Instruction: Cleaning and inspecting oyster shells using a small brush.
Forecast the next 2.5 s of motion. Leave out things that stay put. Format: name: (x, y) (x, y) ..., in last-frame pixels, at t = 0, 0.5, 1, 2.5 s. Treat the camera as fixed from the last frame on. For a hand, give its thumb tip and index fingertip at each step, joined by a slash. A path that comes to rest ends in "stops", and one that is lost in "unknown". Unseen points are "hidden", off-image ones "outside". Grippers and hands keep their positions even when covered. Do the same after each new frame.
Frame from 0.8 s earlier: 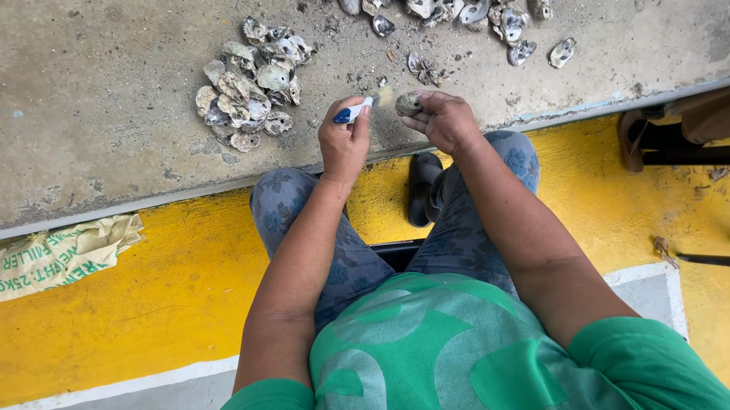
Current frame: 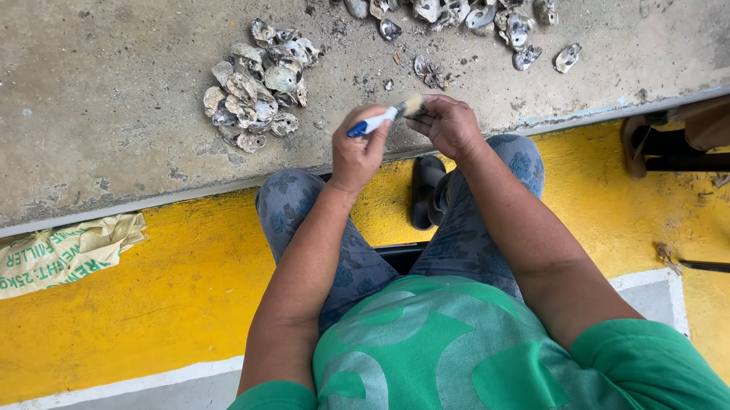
right hand: (432, 99)/(420, 98) (432, 104)/(423, 98) (428, 121)/(417, 90) (435, 96)/(429, 87)

